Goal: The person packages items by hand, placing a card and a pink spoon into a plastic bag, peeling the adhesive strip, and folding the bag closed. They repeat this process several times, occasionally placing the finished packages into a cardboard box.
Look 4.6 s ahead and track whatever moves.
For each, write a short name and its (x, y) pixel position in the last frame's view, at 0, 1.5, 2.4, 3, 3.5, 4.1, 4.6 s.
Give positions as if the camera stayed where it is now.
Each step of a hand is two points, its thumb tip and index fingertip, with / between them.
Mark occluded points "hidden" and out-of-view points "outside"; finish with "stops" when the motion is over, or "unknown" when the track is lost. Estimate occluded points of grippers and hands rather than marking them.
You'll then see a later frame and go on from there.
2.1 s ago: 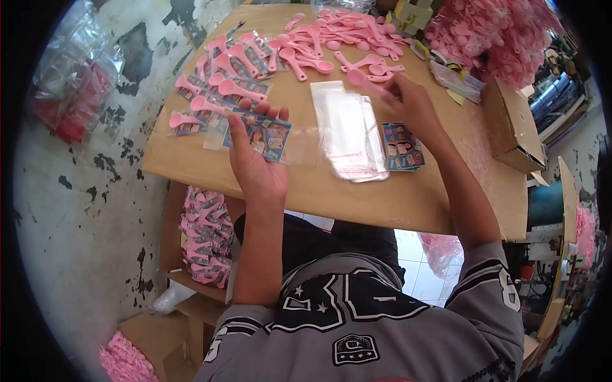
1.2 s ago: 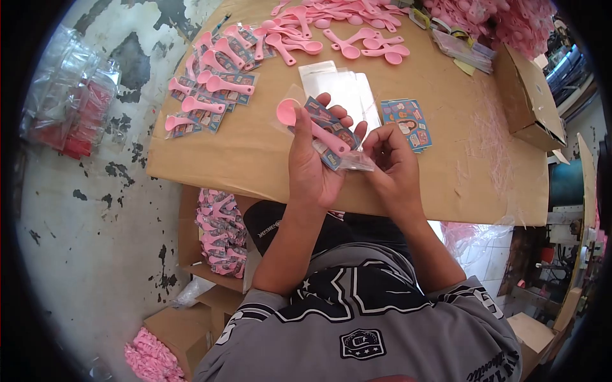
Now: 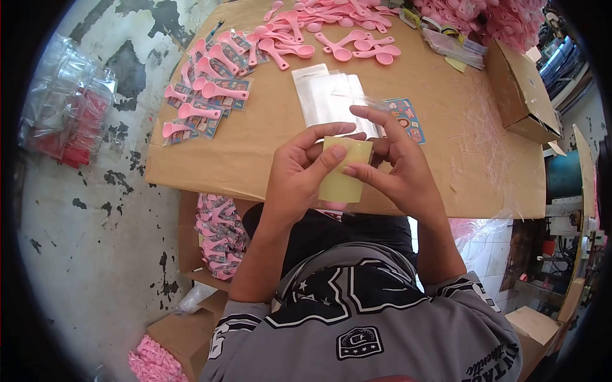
pink plastic spoon: (338, 203) (347, 191) (363, 202) (304, 121) hidden hidden hidden
clear bag with picture card: (344, 168) (345, 161) (361, 169) (312, 128) hidden hidden hidden
bunch of packaged pink spoons: (203, 105) (203, 105) (203, 105) (203, 105) (203, 105) (202, 110) (193, 150)
left hand: (345, 147)/(348, 125) (342, 149)/(341, 131) (329, 149)/(332, 145) (296, 146)/(305, 123) (216, 135)/(203, 114) (185, 154)/(143, 182) (171, 166)/(157, 172)
right hand: (350, 167)/(356, 116) (513, 121)/(510, 96) (391, 146)/(381, 150) (397, 135)/(403, 110) (370, 168)/(365, 145) (184, 113)/(179, 75) (173, 160)/(164, 121)

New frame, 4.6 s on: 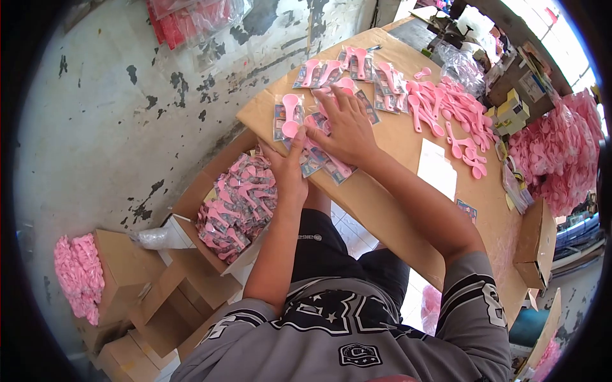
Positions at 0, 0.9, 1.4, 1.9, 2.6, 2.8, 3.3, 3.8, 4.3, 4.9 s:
bunch of packaged pink spoons: (320, 134) (294, 163) (207, 201) (223, 233) hidden hidden hidden hidden hidden hidden
small bunch of packaged pink spoons: (320, 74) (320, 74) (320, 74) (320, 74) (320, 74) (320, 74) (320, 74) (320, 74) (315, 105) (318, 106)
stack of packaged pink spoons: (389, 88) (389, 88) (389, 88) (389, 88) (389, 88) (389, 88) (389, 88) (389, 88) (382, 94) (375, 130)
left hand: (300, 132)/(266, 121) (279, 160)/(262, 138) (190, 202)/(196, 187) (213, 241)/(212, 238) (232, 214)/(220, 201) (242, 226)/(230, 210) (233, 218)/(225, 207) (278, 81)/(267, 65) (329, 137)/(331, 105) (328, 114)/(307, 86)
right hand: (306, 129)/(321, 91) (291, 159)/(307, 123) (195, 201)/(202, 156) (210, 198)/(209, 157) (414, 229)/(414, 209) (417, 228)/(416, 208) (440, 236)/(439, 220) (412, 131)/(415, 108) (360, 125)/(371, 97) (360, 123)/(381, 103)

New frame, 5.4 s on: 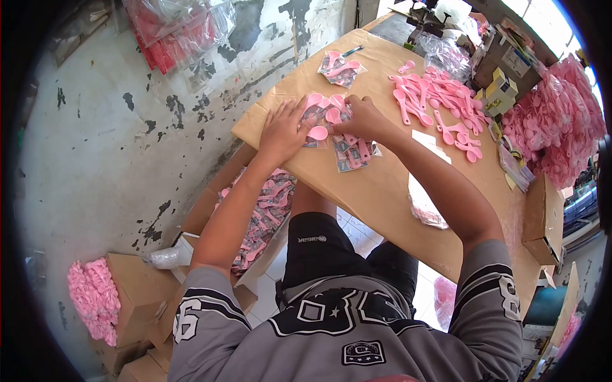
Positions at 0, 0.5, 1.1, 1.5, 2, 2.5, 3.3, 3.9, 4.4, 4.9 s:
small bunch of packaged pink spoons: (312, 118) (303, 126) (305, 132) (240, 128) hidden hidden hidden hidden hidden hidden
stack of packaged pink spoons: (351, 138) (366, 137) (368, 141) (286, 151) hidden hidden hidden hidden hidden hidden
few packaged pink spoons: (340, 69) (340, 69) (340, 69) (340, 69) (340, 69) (331, 66) (302, 93) hidden hidden hidden
left hand: (313, 121)/(302, 97) (322, 143)/(286, 114) (325, 142)/(296, 120) (252, 131)/(246, 127) (208, 223)/(200, 226) (300, 234)/(289, 222) (333, 246)/(323, 218) (332, 247)/(320, 221) (272, 242)/(255, 233) (267, 251)/(264, 248)
right hand: (333, 134)/(349, 103) (351, 138)/(366, 116) (354, 137)/(363, 129) (264, 137)/(273, 139) (234, 172)/(235, 146) (329, 84)/(322, 57) (316, 105)/(304, 93) (244, 225)/(225, 210) (317, 187)/(307, 171) (451, 208)/(447, 197)

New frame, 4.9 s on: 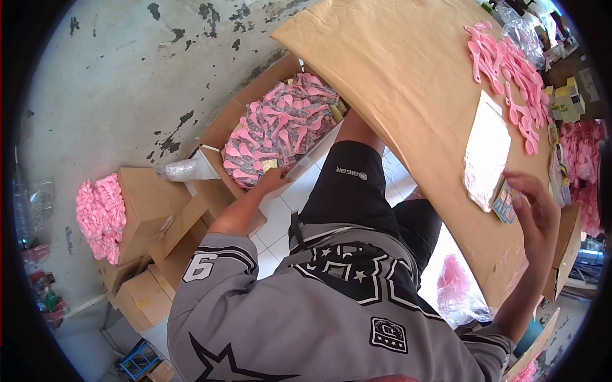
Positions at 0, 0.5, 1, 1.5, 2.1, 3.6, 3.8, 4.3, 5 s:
clear plastic bag: hidden hidden hidden hidden hidden (488, 107) (484, 96) (471, 98) (474, 117)
blue picture card: hidden hidden hidden hidden (535, 223) (525, 204) (530, 211) (538, 211) (488, 165)
left hand: (287, 176)/(285, 171) (299, 128)/(290, 113) (302, 143)/(300, 128) (308, 133)/(306, 127) (385, 181)/(384, 160) (485, 119)/(476, 123) (482, 105)/(475, 113) (480, 106)/(470, 94) (480, 126)/(476, 119)
right hand: (514, 199)/(513, 184) (526, 257)/(526, 248) (531, 263)/(532, 252) (530, 277)/(522, 279) (448, 285)/(452, 258) (528, 211)/(522, 217) (534, 218)/(526, 217) (539, 221)/(534, 217) (502, 175)/(499, 173)

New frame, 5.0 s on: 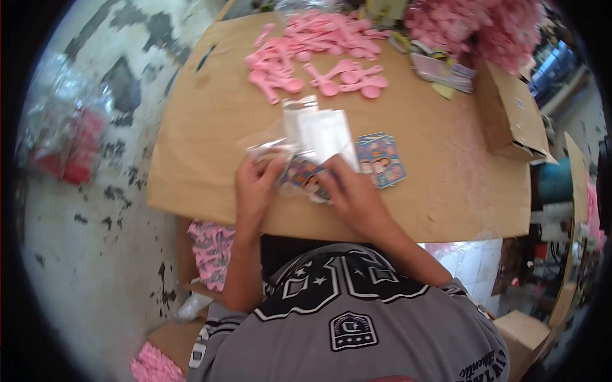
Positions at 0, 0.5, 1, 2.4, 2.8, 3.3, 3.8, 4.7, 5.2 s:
clear plastic bag: (271, 153) (238, 151) (168, 159) (329, 157) (321, 161) (321, 166) (275, 160) (243, 155) (287, 154)
clear plastic bag: (268, 140) (251, 150) (218, 137) stops
blue picture card: (308, 178) (312, 175) (310, 176) (324, 148) (313, 156) (314, 161) (272, 157) (240, 155) (286, 152)
pink plastic spoon: (365, 85) (365, 85) (365, 85) (365, 85) (365, 85) (365, 85) (365, 85) (357, 118) (299, 160)
left hand: (279, 155)/(278, 149) (232, 150)/(236, 147) (183, 159)/(182, 157) (325, 149)/(320, 134) (310, 140)/(298, 105) (308, 133)/(300, 100) (247, 134)/(264, 120) (203, 145)/(219, 128) (247, 134)/(271, 114)
right hand: (321, 176)/(325, 172) (326, 176)/(333, 173) (321, 178)/(328, 178) (355, 159)/(359, 151) (337, 168)/(331, 158) (334, 170)/(341, 168) (334, 162)/(327, 156) (385, 111)/(389, 108) (337, 181)/(345, 172)

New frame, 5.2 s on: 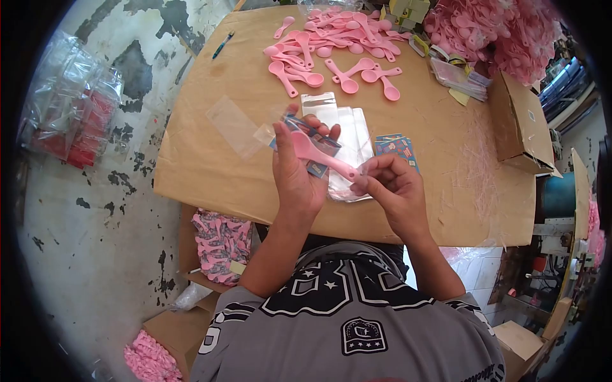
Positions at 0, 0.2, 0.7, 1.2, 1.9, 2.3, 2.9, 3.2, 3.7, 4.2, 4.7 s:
clear plastic bag: (311, 148) (328, 162) (314, 152) (377, 153) (348, 183) (359, 190) (346, 176) (350, 178) (360, 186) (339, 165) (268, 97)
blue picture card: (308, 146) (324, 155) (312, 148) (377, 154) (349, 186) (358, 193) (346, 178) (350, 180) (360, 186) (339, 165) (270, 98)
pink plastic spoon: (321, 156) (314, 147) (305, 140) (384, 145) (338, 216) (341, 211) (346, 204) (353, 206) (364, 212) (337, 159) (264, 95)
left hand: (271, 125)/(296, 106) (294, 130)/(318, 115) (293, 119)/(317, 112) (326, 122)/(343, 113) (358, 174)/(345, 131) (365, 186)/(359, 140) (349, 166)/(349, 147) (334, 167)/(336, 148) (334, 176)/(337, 171) (325, 176)/(330, 153) (249, 131)/(239, 126)
right hand: (360, 179)/(367, 170) (348, 178)/(365, 163) (378, 182)/(369, 162) (381, 163)/(379, 132) (372, 145)/(371, 128) (380, 140)/(383, 130) (377, 162)/(372, 154) (366, 157)/(361, 151) (381, 161)/(374, 161) (388, 153)/(387, 142) (410, 164)/(426, 161)

